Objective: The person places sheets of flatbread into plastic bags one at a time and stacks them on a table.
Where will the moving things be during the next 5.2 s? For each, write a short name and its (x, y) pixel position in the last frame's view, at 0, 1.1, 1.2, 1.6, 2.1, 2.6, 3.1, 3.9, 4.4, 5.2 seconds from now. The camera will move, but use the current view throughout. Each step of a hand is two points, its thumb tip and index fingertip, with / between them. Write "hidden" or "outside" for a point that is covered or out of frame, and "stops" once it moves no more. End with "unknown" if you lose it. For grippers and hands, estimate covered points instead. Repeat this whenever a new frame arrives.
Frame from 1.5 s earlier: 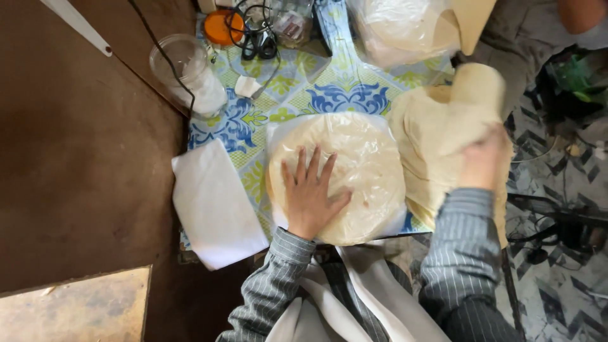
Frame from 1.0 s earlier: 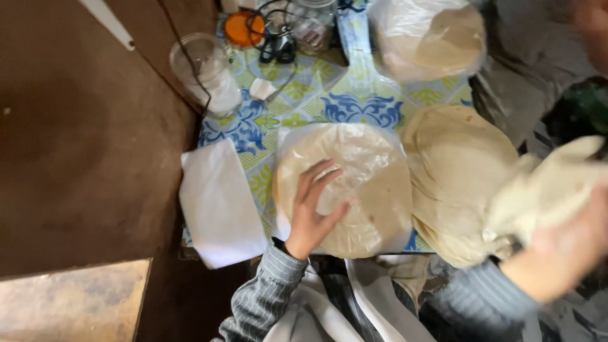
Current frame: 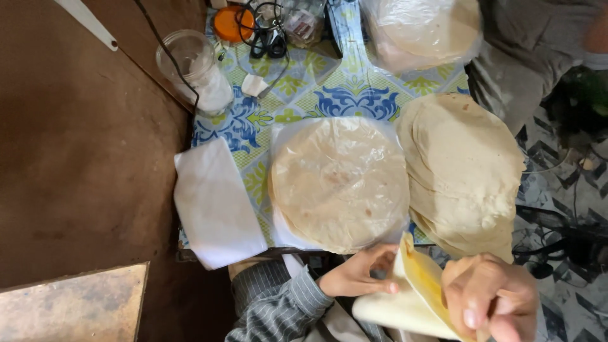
round flatbread sheet: (413, 299) (344, 182) stops
clear plastic bag: (218, 202) (218, 202) (218, 202) (218, 202) (223, 195) (235, 193) (232, 197) (349, 171) (336, 183) (345, 174)
left hand: (396, 289)/(405, 252) (287, 167)/(279, 169) (285, 164)/(279, 168) (274, 173)/(263, 172) (252, 219)/(220, 209) (261, 217)/(242, 203) (263, 216)/(242, 204) (259, 214)/(254, 198) (292, 192)/(285, 168) (292, 146)/(284, 164)
right hand: (511, 333)/(476, 314) (396, 162)/(398, 163) (399, 159)/(400, 159) (391, 167)/(415, 148) (344, 182)/(349, 158) (280, 224)/(277, 208) (272, 204)/(274, 201) (413, 166)/(407, 164) (354, 192)/(345, 159) (404, 165)/(406, 152)

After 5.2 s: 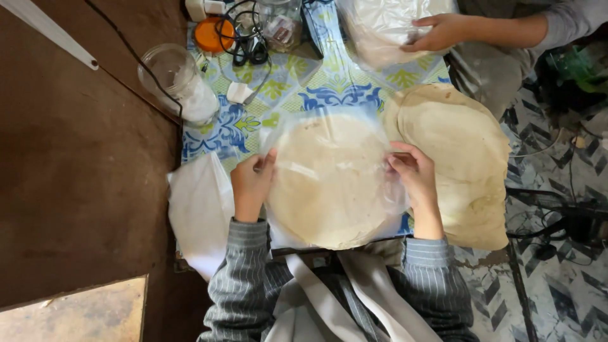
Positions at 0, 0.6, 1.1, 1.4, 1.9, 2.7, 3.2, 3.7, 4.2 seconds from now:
round flatbread sheet with a brown spot: (452, 160) (452, 160) (452, 160) (452, 160) (452, 160) (452, 160) (447, 157) (469, 150) (458, 148)
left hand: (277, 154)/(272, 173) (278, 207)/(271, 214) (319, 185)/(309, 160) (324, 187)/(286, 153) stops
right hand: (391, 160)/(391, 146) (392, 207)/(391, 188) (331, 179)/(331, 152) (380, 157)/(391, 136) (404, 157)/(410, 139) (410, 163)/(404, 144) (410, 158)/(408, 148) (538, 160)/(528, 143) (419, 150)/(422, 150)

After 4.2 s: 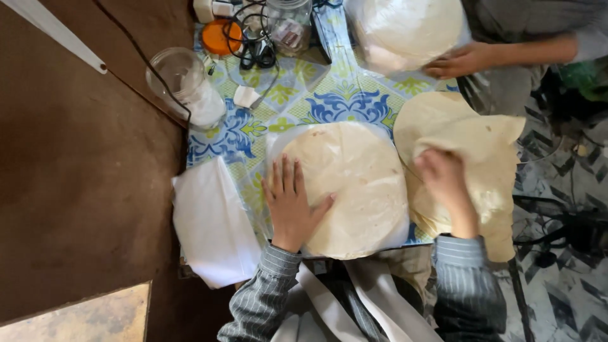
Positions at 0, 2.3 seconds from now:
round flatbread sheet with a brown spot: (470, 161) (516, 208)
right hand: (427, 160)/(430, 160) outside

